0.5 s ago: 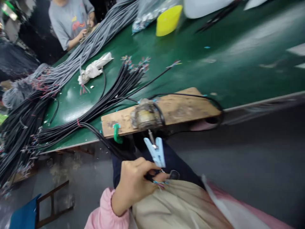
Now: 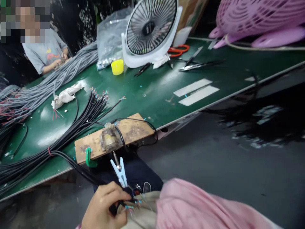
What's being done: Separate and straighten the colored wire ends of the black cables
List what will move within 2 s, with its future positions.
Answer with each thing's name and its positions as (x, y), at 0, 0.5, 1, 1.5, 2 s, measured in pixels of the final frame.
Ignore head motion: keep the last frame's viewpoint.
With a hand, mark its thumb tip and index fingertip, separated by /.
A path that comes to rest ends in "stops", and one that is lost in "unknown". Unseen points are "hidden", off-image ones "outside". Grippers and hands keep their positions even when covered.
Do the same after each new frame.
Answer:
black cables with colored wire ends: (98, 183) (90, 179) (88, 180) stops
left hand: (119, 201)/(130, 198) (123, 193)/(124, 190) (122, 199)/(123, 196) (119, 196)/(121, 194) (120, 196)/(120, 195)

